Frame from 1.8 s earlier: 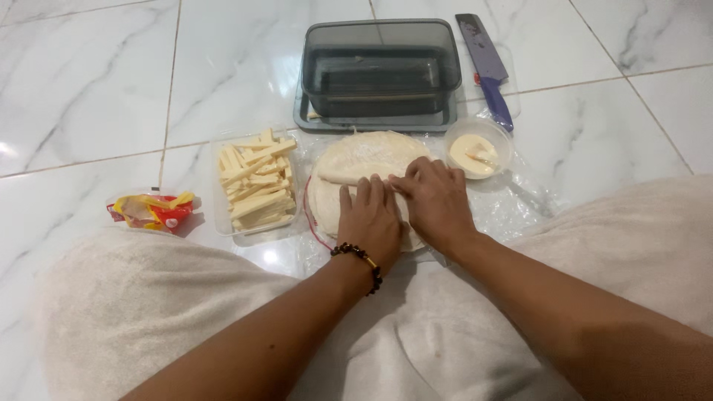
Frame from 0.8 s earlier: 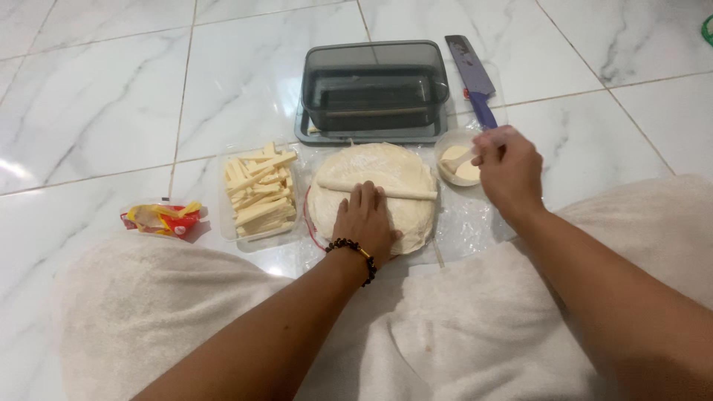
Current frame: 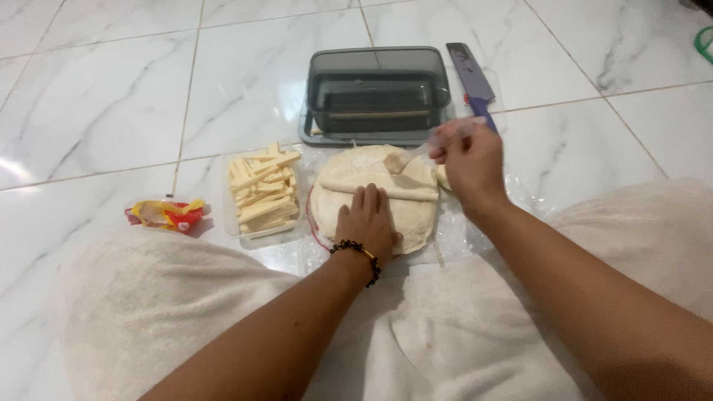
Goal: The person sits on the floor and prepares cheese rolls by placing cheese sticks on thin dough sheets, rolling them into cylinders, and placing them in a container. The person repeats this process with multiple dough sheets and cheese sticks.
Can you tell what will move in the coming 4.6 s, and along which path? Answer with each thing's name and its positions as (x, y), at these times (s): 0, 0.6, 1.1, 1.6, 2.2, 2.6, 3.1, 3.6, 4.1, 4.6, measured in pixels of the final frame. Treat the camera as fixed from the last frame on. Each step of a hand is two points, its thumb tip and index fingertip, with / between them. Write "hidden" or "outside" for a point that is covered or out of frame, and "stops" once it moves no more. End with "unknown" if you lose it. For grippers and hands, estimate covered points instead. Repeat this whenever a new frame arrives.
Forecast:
rolled dough cheese roll: (379, 190) (375, 191) (379, 191) (380, 186) (381, 185) (379, 184) (381, 176) (382, 171) (380, 171) (394, 176)
clear-handled pastry brush: (429, 145) (398, 145) (434, 158) (489, 179) (490, 188) stops
left hand: (398, 235)/(377, 190) (402, 237)/(378, 190) (399, 234)/(379, 187) (404, 232)/(383, 178) (404, 228)/(384, 175) (379, 222)/(365, 183) (384, 201)/(371, 166) (389, 199)/(372, 161) (385, 201)/(369, 163) (366, 195)/(324, 164)
right hand: (448, 130)/(439, 135) (402, 132)/(399, 137) (443, 138)/(437, 149) (485, 178)/(502, 188) (408, 235)/(394, 181) (420, 233)/(393, 186) (410, 206)/(397, 170) (394, 202)/(390, 163) (391, 202)/(388, 161) (419, 176)/(414, 165)

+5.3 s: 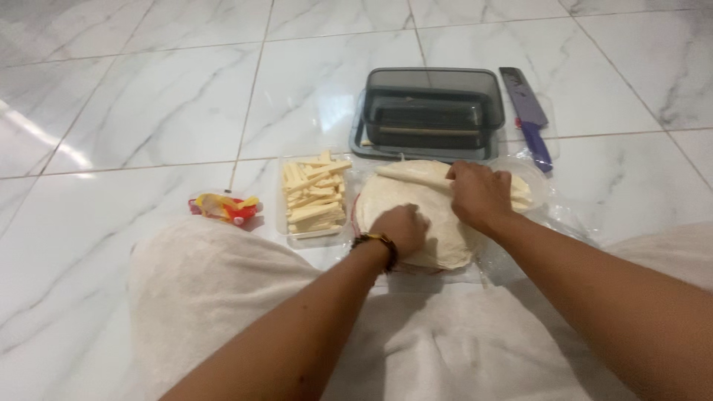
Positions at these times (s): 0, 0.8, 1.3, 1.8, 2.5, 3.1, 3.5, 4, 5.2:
rolled dough cheese roll: (437, 182) (414, 182) (419, 163) (450, 108) (415, 123) (422, 140) (430, 143) stops
dark translucent plastic container: (433, 108) (433, 108) (433, 108) (430, 94) (426, 95) (426, 94) (429, 103) (436, 109) (436, 109)
left hand: (423, 220)/(415, 216) (413, 167)/(411, 166) (424, 168)/(417, 164) (419, 137)/(407, 101) (409, 136)/(398, 138) (415, 134)/(397, 126) (408, 140)/(410, 111) (394, 194)/(398, 163) (320, 212)/(323, 204)
right hand: (461, 189)/(451, 182) (427, 214)/(425, 210) (436, 191)/(435, 189) (461, 120)/(461, 115) (436, 126)/(427, 124) (435, 126)/(420, 129) (440, 120)/(428, 111) (442, 197)/(444, 179) (413, 205)/(402, 198)

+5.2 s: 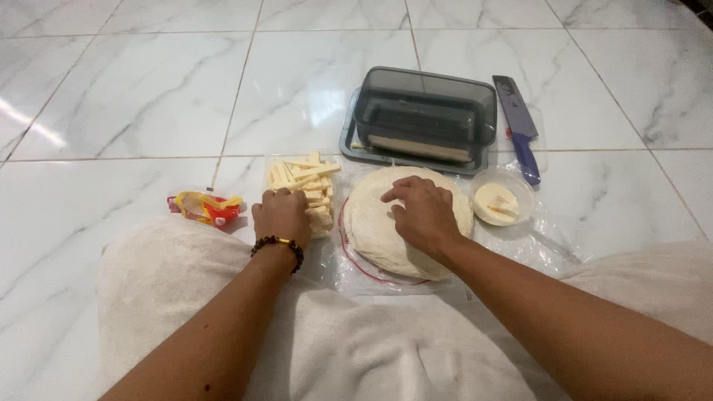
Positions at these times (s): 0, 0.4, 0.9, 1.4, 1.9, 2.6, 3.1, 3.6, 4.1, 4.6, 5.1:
thin round dough sheet: (407, 221) (407, 221) (407, 221) (407, 221) (407, 221) (407, 221) (407, 221) (407, 221) (404, 222) (409, 210) (404, 194)
pale cheese stick: hidden hidden (332, 192) (341, 186) (340, 197) (356, 221) (366, 213) (379, 225) stops
pale cheese stick: hidden hidden (334, 207) (349, 206) (360, 208) (359, 232) (375, 214) (411, 238) (416, 220) stops
left hand: (300, 215)/(302, 207) (294, 213)/(298, 209) (333, 196)/(328, 193) (342, 193)/(341, 191) (342, 196)/(339, 193) (353, 209)/(348, 205) (361, 208)/(359, 202) (310, 205)/(313, 198) (363, 215)/(364, 203) (378, 187)/(370, 178) (373, 173)/(368, 166)
right hand: (394, 211)/(384, 203) (389, 217)/(378, 210) (341, 204)/(341, 199) (356, 198)/(353, 194) (370, 204)/(365, 199) (366, 223)/(367, 219) (379, 218)/(379, 216) (421, 231)/(427, 226) (452, 220)/(453, 220) (451, 204)/(448, 204) (447, 172)/(442, 175)

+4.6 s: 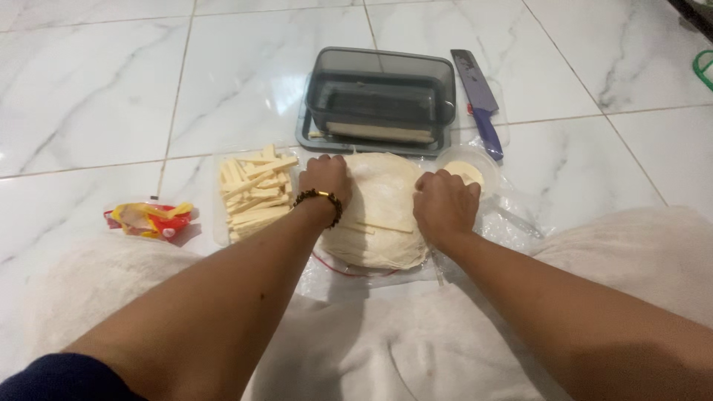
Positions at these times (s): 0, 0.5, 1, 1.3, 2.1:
thin round dough sheet: (378, 205) (372, 187) (369, 201) (376, 210) (371, 212)
left hand: (346, 181)/(338, 172) (340, 166)/(335, 160) (335, 168)/(320, 170) (328, 191)/(312, 191) (327, 200)/(354, 226)
right hand: (422, 193)/(420, 194) (417, 160)/(412, 163) (400, 207)/(400, 204) (371, 256)/(375, 243) (380, 225)/(382, 227)

